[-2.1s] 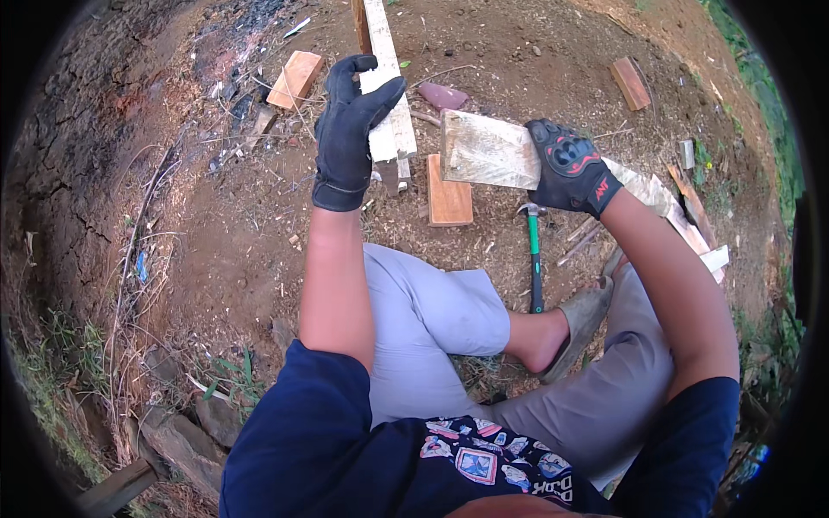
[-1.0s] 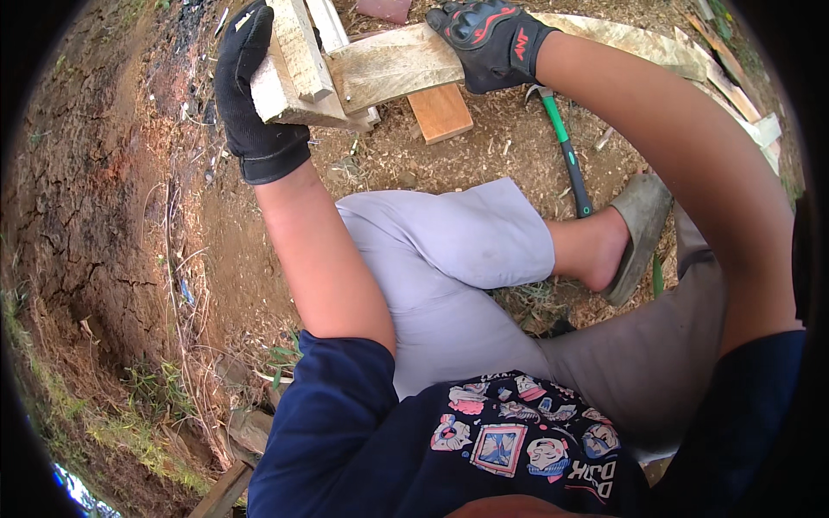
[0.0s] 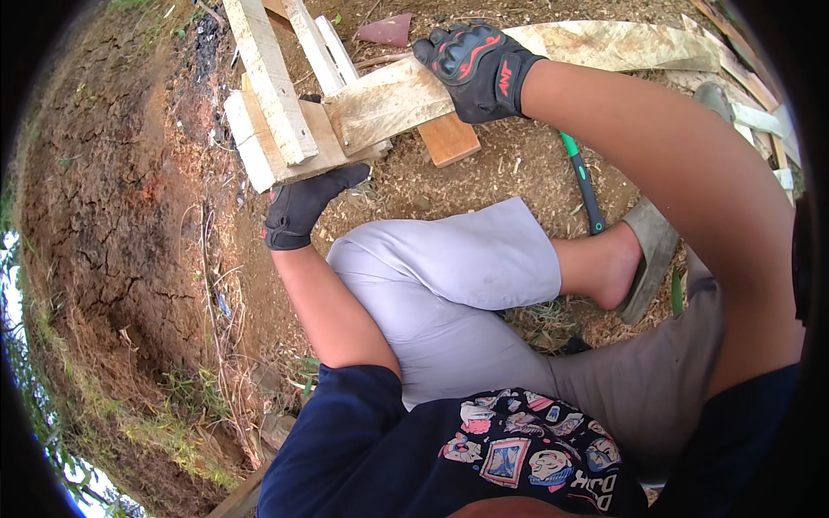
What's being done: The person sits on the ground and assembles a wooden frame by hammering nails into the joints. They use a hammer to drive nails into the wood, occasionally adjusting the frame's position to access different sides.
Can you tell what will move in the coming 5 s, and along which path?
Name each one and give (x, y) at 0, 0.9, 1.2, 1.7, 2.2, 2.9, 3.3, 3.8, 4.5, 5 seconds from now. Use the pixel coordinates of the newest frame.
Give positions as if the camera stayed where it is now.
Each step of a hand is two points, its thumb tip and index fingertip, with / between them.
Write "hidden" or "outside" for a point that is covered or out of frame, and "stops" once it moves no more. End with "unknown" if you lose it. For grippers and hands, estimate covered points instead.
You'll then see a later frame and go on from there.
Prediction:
wooden frame assembly: (272, 71) (269, 81) (290, 104) (343, 117) (329, 110) (280, 87) (295, 91) (321, 53) (292, 47) (272, 14)
long pale wooden plank: (538, 45) (533, 48) (544, 49) (481, 68) (555, 43) (551, 46) (548, 51) (549, 52) (549, 56) (573, 55)
left hand: (365, 177)/(331, 132) (361, 172)/(320, 108) (363, 169)/(327, 114) (358, 164)/(315, 89) (367, 162)/(337, 128) (358, 166)/(330, 130) (371, 164)/(345, 123) (381, 155)/(334, 83) (317, 56)/(273, 24) (320, 21)/(295, 39)
right hand: (464, 82)/(432, 46) (471, 95)/(429, 50) (473, 100)/(435, 47) (478, 85)/(437, 42) (463, 95)/(440, 46) (471, 94)/(442, 50) (469, 97)/(438, 49) (476, 91)/(447, 50) (469, 85)/(446, 48) (493, 91)/(513, 29)

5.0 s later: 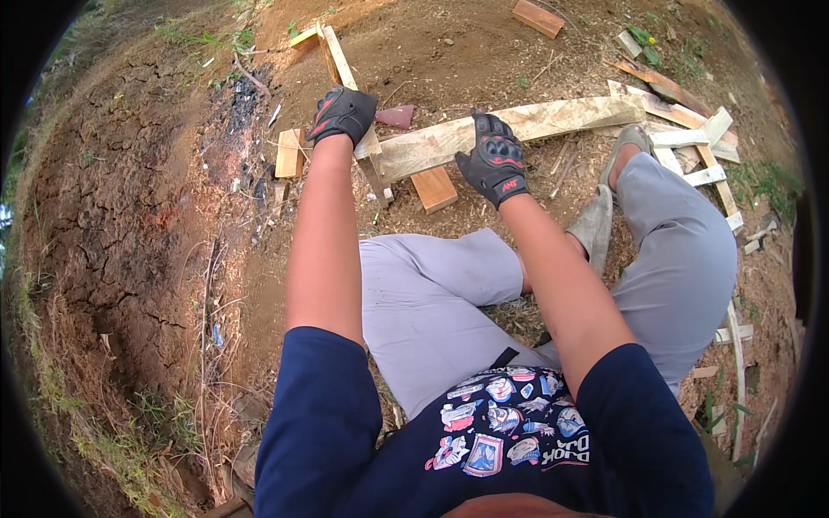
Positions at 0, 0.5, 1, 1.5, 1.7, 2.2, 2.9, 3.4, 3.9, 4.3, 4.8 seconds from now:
wooden frame assembly: (345, 84) (351, 84) (361, 106) (348, 98) (350, 100) (355, 104) (355, 106) (352, 107) (344, 109) (336, 111) (337, 115)
long pale wooden plank: (516, 124) (522, 125) (522, 125) (522, 125) (522, 125) (522, 125) (510, 127) (504, 129) (497, 131) (487, 132) (486, 133)
green-handled claw hammer: hidden (533, 192) (454, 163) (407, 174) (402, 180) (411, 176) (544, 154) (534, 144) (529, 146) stops
left hand: (373, 96)/(351, 106) (377, 91)/(353, 96) (357, 78)/(342, 91) (342, 91)/(337, 93) (343, 92)/(342, 90) (368, 91)/(347, 96) (370, 100)/(344, 105) (324, 102)/(349, 102) (393, 194)/(371, 162) (385, 193)/(368, 167) (388, 197)/(366, 159)
right hand: (467, 150)/(479, 111) (536, 207)/(539, 202) (458, 181)/(463, 197) (417, 198)/(421, 202) (413, 205)/(419, 208) (420, 209)/(424, 211) (509, 136)/(519, 150) (490, 142)/(502, 147) stops

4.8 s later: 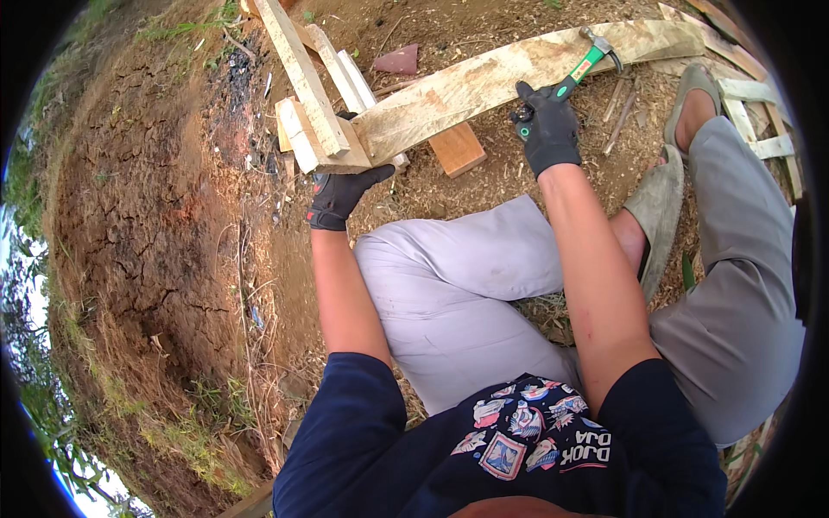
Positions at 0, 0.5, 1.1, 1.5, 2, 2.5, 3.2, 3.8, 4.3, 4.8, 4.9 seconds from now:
wooden frame assembly: (307, 84) (316, 82) (315, 82) (315, 84) (315, 84) (316, 81) (315, 81) (332, 77) (350, 71) (339, 71) (336, 69)
long pale wooden plank: (508, 73) (512, 69) (531, 64) stops
green-handled claw hammer: (566, 85) (568, 79) (404, 127) (397, 129) (399, 139) (386, 131) (388, 155) (418, 160) (420, 189) (417, 185) (421, 172)
left hand: (392, 169)/(358, 126) (396, 158)/(359, 118) (395, 163)/(361, 126) (391, 162)/(366, 132) (393, 163)/(369, 131) (393, 166)/(372, 137) (393, 165)/(371, 135) (401, 167)/(370, 130) (404, 162)/(353, 106) (403, 165)/(355, 112) (403, 165)/(356, 114)
right hand: (519, 91)/(538, 89) (526, 90)/(535, 93) (429, 168)/(433, 153) (415, 185)/(423, 163) (420, 185)/(427, 174) (407, 184)/(414, 167) (411, 196)/(418, 184) (434, 211)/(446, 200) (432, 234)/(441, 211) (438, 228)/(449, 221) (438, 224)/(448, 217)

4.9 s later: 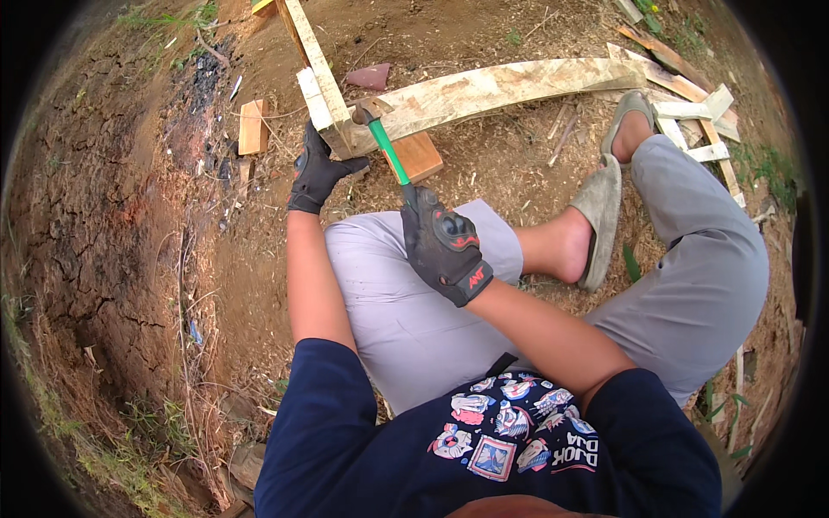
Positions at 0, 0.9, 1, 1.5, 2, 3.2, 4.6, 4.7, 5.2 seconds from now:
wooden frame assembly: (321, 71) (316, 70) (316, 70) (308, 77) (303, 75) (310, 77) (305, 76) stops
green-handled claw hammer: (395, 166) (418, 141) (392, 143) (370, 122) (371, 150) (420, 114) (378, 128) (378, 127) (382, 120)
left hand: (370, 166)/(330, 117) (244, 86)/(264, 73) (269, 44)/(271, 47) (298, 40)/(288, 52) (291, 42)/(283, 53) (297, 40)/(286, 56) (320, 45)/(301, 56) stops
right hand: (409, 213)/(416, 210) (423, 179)/(431, 179) (402, 183)/(411, 180) (382, 163)/(383, 162) (381, 181)/(387, 179) (413, 144)/(427, 149) (393, 155)/(398, 146) (393, 155)/(398, 145) (401, 145)/(397, 128)

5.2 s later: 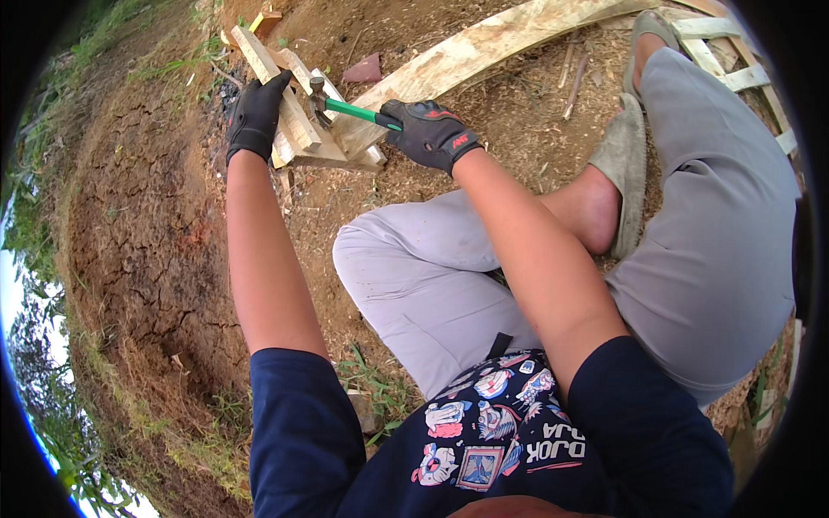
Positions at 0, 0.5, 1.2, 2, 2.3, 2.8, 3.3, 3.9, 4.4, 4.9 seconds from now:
wooden frame assembly: (290, 101) (291, 104) (292, 100) (296, 90) (289, 94) (274, 94) (281, 118) (278, 109) (284, 114) (286, 114)
green-handled claw hammer: (369, 117) (368, 113) (371, 111) (387, 123) (557, 61) (533, 57) (526, 61) (477, 71) (352, 143) (349, 132)
left hand: (287, 72)/(282, 81) (289, 79)/(285, 87) (291, 77)/(291, 87) (314, 79)/(292, 96) (310, 91)/(288, 107) (295, 108)/(278, 115) (288, 111)/(278, 121) (292, 105)/(280, 121) (268, 91)/(270, 115) (268, 103)/(270, 114)
right hand: (393, 135)/(388, 118) (396, 134)/(390, 116) (396, 128)/(394, 118) (398, 151)/(410, 154) (495, 58)/(517, 75) (485, 49)/(491, 58) (481, 51)/(484, 59) (456, 91)/(462, 103) (379, 171)/(372, 155) (369, 170)/(366, 150)

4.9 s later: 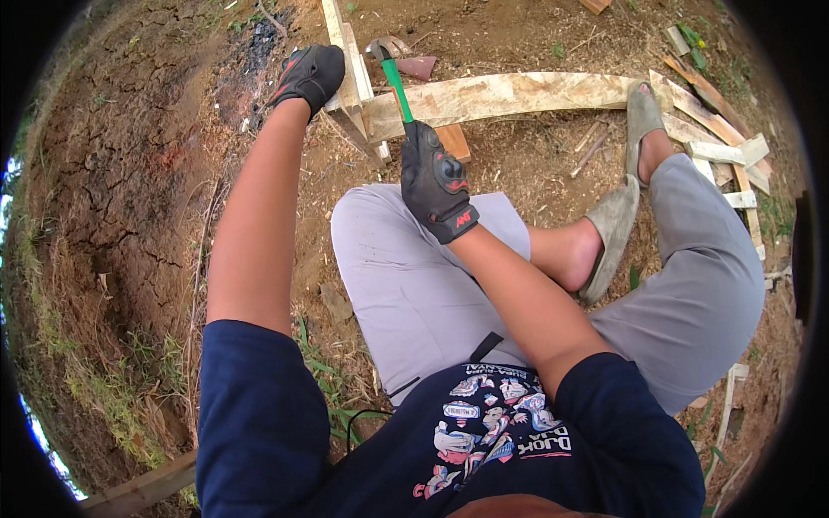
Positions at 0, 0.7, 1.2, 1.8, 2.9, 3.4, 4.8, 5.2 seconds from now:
wooden frame assembly: (345, 67) (346, 62) (339, 62) (338, 62) (347, 94) (343, 88) (343, 82) (348, 79)
green-handled claw hammer: (404, 109) (417, 98) (408, 96) (423, 92) (396, 129) (397, 129) (399, 116) (392, 131)
left hand: (338, 49)/(327, 61) (293, 64)/(323, 71) (380, 153)/(364, 123) (380, 145)/(361, 116) (388, 143)/(364, 116) stops
right hand: (406, 149)/(409, 132) (405, 134)/(431, 100) (401, 129)/(423, 105) (427, 119)/(435, 112) (405, 166)/(410, 149) (411, 169)/(409, 150) (401, 154)/(408, 149) (402, 164)/(406, 156)

